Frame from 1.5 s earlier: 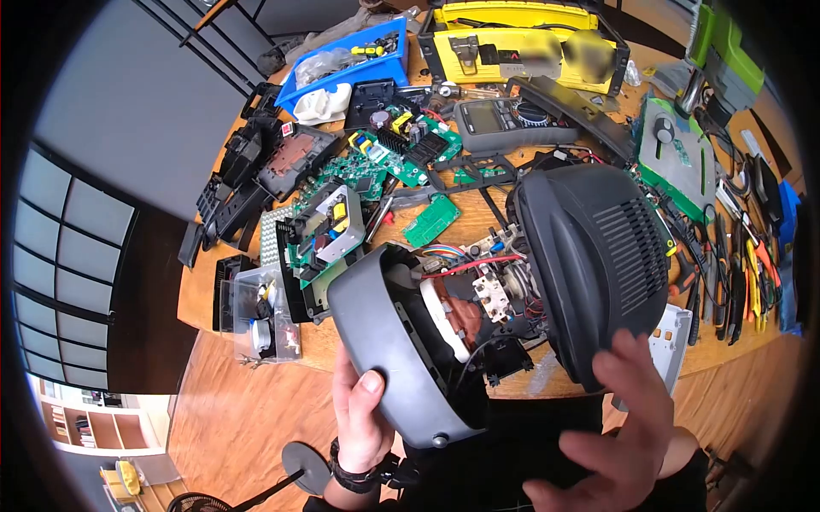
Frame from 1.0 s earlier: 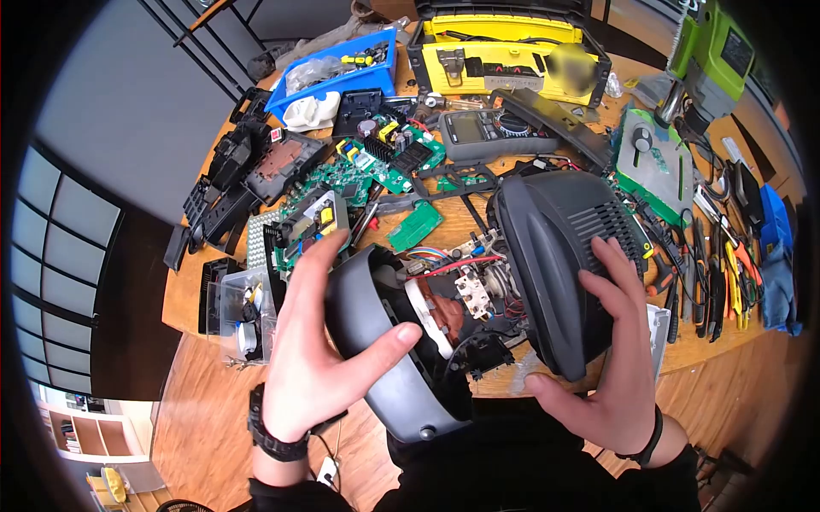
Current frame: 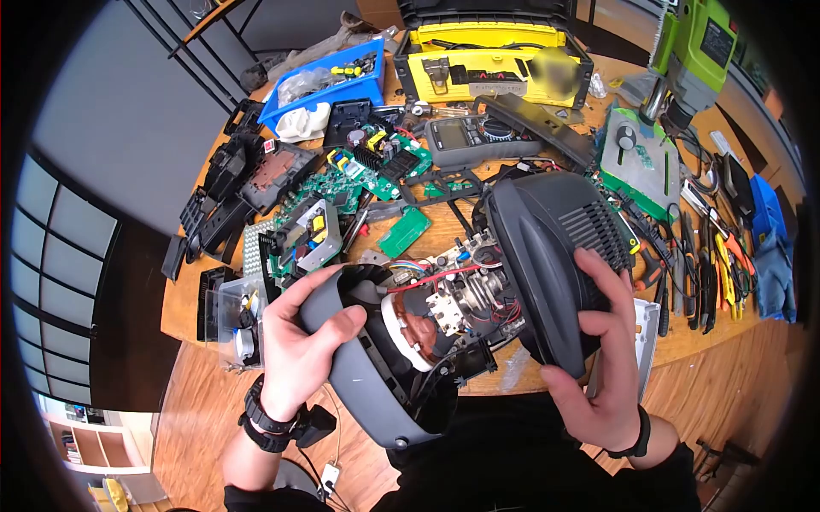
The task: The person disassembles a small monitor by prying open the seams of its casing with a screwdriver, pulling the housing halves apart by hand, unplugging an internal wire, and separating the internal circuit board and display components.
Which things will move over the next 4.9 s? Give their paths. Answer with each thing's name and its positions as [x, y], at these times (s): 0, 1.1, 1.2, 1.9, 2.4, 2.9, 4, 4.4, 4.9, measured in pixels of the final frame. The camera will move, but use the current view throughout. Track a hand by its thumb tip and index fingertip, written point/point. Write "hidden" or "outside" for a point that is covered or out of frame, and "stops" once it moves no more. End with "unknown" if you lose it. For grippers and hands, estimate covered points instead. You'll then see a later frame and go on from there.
monitor front housing with CRT and circuit board: [395, 339] [391, 347] [389, 343] [371, 341] [374, 355] [373, 354] [367, 330] [363, 325] [361, 322]
black vented monitor rear casing: [557, 262] [564, 273] [562, 272] [566, 271] [570, 273] [570, 272] [573, 272] [561, 271] [557, 268]
white wire with plug: hidden [487, 272] [484, 272] [528, 305] [535, 342] [531, 344] [529, 319] [523, 307] [519, 301]
left hand: [356, 314]/[346, 270] [338, 354]/[318, 291] [333, 351]/[311, 287] [328, 395]/[281, 335] [363, 432]/[300, 380] [357, 447]/[291, 380] [290, 391]/[257, 335] [282, 375]/[252, 320] [278, 369]/[253, 318]
right hand: [545, 369]/[577, 330] [548, 395]/[587, 348] [542, 395]/[580, 347] [553, 408]/[587, 349] [554, 416]/[587, 365] [559, 415]/[590, 362] [542, 421]/[586, 365] [535, 419]/[580, 368] [541, 414]/[582, 359]

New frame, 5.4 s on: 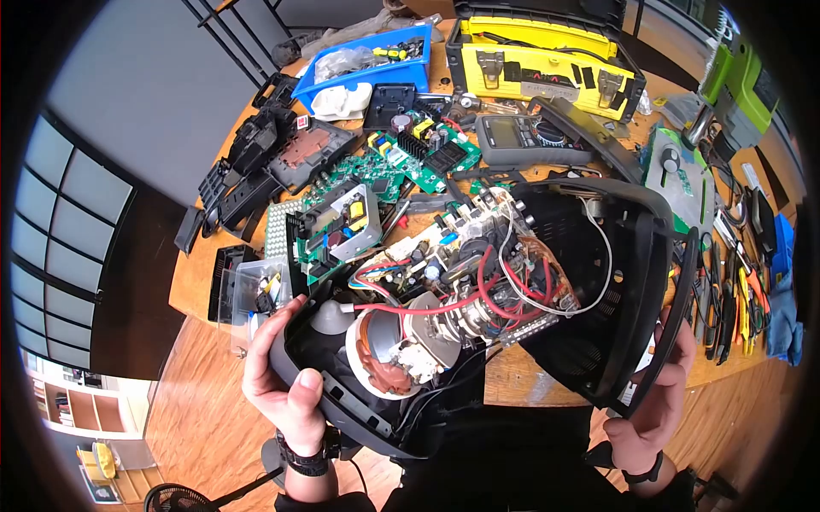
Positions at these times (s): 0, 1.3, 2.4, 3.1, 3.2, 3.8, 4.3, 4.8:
monitor front housing with CRT and circuit board: [395, 326] [413, 331] [393, 359] [381, 350] [383, 345] [386, 346] [407, 356] [391, 334]
black vented monitor rear casing: [602, 292] [614, 286] [605, 316] [595, 302] [597, 295] [598, 288] [590, 289] [590, 283]
white wire with plug: [564, 312] [570, 322] [544, 327] [539, 309] [537, 309] [535, 315] [536, 315] [542, 346]
left hand: [313, 373]/[281, 310] [320, 387]/[285, 317] [344, 394]/[297, 335] [358, 405]/[307, 338] [358, 405]/[306, 336] [366, 425]/[308, 349] [373, 446]/[305, 366] [310, 411]/[277, 338]
right hand: [598, 425]/[634, 377] [604, 409]/[634, 375] [603, 422]/[673, 322] [632, 346]/[629, 195] [629, 341]/[628, 191] [588, 345]/[622, 190] [578, 367]/[605, 221] [586, 365]/[627, 220]

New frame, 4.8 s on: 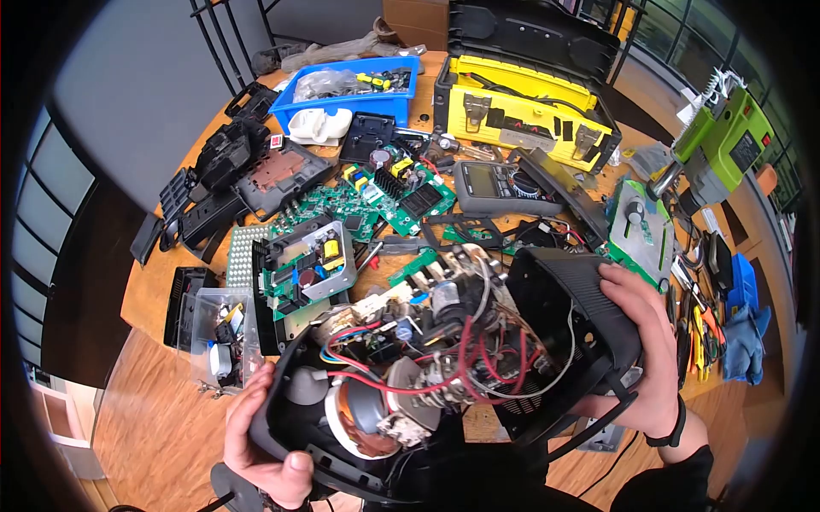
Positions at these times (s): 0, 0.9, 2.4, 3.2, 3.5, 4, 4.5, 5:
monitor front housing with CRT and circuit board: [378, 384] [370, 382] [376, 387] [379, 391] [381, 391] [368, 396] [352, 384] [359, 377]
black vented monitor rear casing: [570, 339] [589, 347] [602, 349] [607, 349] [604, 345] [593, 358] [565, 360] [562, 362]
white wire with plug: [525, 394] [539, 378] [552, 374] [559, 383] [555, 380] [566, 388] [546, 396] [519, 399]
left hand: [303, 463]/[255, 384] [276, 448]/[237, 379] [284, 459]/[237, 390] [290, 467]/[239, 397] [295, 468]/[243, 395] [310, 471]/[256, 403] [284, 438]/[249, 373] [279, 424]/[250, 358]
right hand: [563, 408]/[608, 287] [591, 397]/[647, 291] [614, 384]/[656, 286] [614, 385]/[653, 282] [619, 369]/[653, 280] [627, 370]/[654, 291] [597, 418]/[637, 320] [578, 414]/[607, 345]

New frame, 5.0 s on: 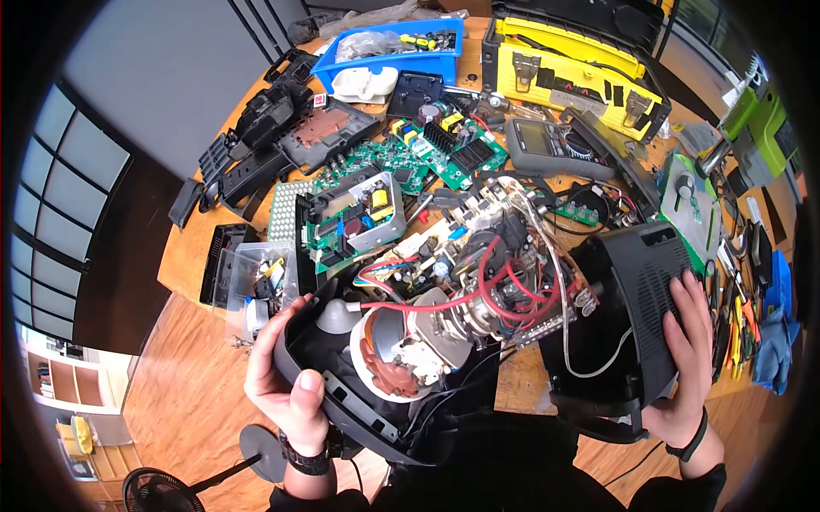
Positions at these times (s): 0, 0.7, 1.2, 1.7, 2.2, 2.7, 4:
monitor front housing with CRT and circuit board: [404, 330] [426, 346] [422, 357] [430, 360] [433, 366] [435, 370] [441, 376]
black vented monitor rear casing: [618, 326] [627, 323] [618, 324] [643, 381] stops
white wire with plug: [570, 365] [594, 364] [605, 320] [606, 309] [606, 309] [600, 271] [612, 289]
left hand: [311, 378]/[287, 307] [351, 402]/[304, 322] [369, 405]/[317, 328] [383, 414]/[323, 338] [396, 437]/[328, 362] [396, 444]/[325, 368] [397, 477]/[322, 400]
right hand: [626, 388]/[664, 312] [619, 392]/[668, 304] [619, 400]/[660, 318] [632, 408]/[643, 334] [591, 374]/[577, 306] [608, 365]/[603, 327] [638, 369]/[639, 341]

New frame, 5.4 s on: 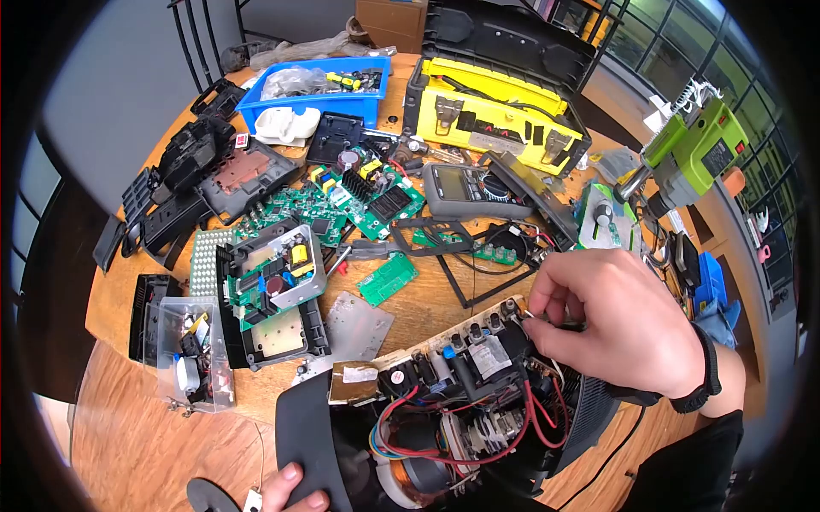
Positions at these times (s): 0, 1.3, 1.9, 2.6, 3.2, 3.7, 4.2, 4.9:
monitor front housing with CRT and circuit board: [404, 433] [408, 430] [396, 408] [378, 414] [353, 418] [351, 412] [354, 413] [347, 412]
white wire with plug: [556, 371] [560, 371] [549, 365] [556, 339] [580, 322] [578, 329] [521, 349] [519, 331]
left hand: outside outside outside/[289, 485] outside/[253, 457] [288, 501]/[224, 440] [280, 508]/[217, 444] stops
right hand: [546, 325]/[557, 309] [547, 329]/[561, 322] [530, 323]/[544, 313] [582, 281]/[581, 287] [657, 235]/[637, 259] [672, 220]/[656, 240] [545, 312]/[552, 301] [502, 446]/[477, 404]

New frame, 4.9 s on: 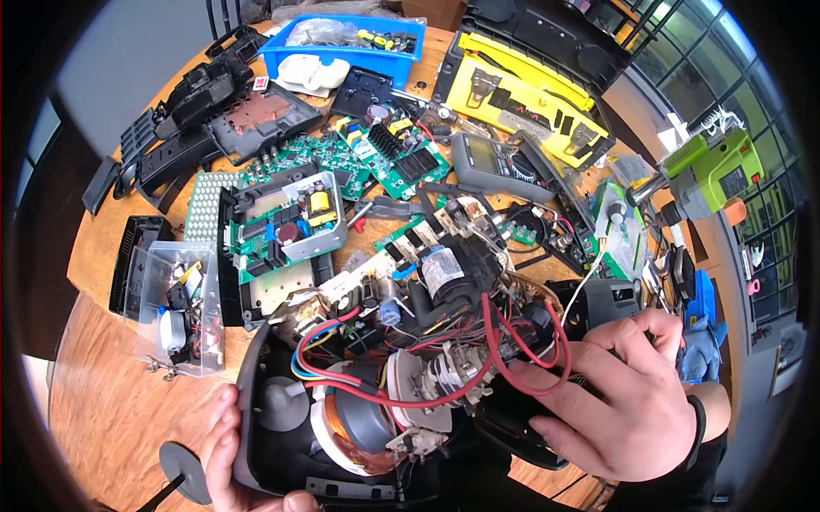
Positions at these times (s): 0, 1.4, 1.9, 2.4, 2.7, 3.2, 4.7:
monitor front housing with CRT and circuit board: [372, 384] [363, 364] [358, 365] [351, 363] [349, 366] [348, 364] [339, 356]
black vented monitor rear casing: [583, 326] [579, 340] [579, 340] [564, 329] [571, 329] [586, 304] [595, 286]
white wire with plug: [570, 305] [550, 391] [540, 393] [531, 389] [530, 388] [549, 382] [570, 357]
left hand: [293, 507]/[211, 420] [260, 475]/[200, 392] [254, 468]/[199, 388] [254, 455]/[196, 377] [253, 457]/[198, 380] [246, 458]/[198, 382] [229, 438]/[211, 362]
right hand: [543, 424]/[529, 377] [566, 447]/[582, 437] [570, 442]/[581, 434] [591, 410]/[589, 402] [584, 411]/[633, 320] [618, 385]/[638, 300] [643, 324]/[655, 276]

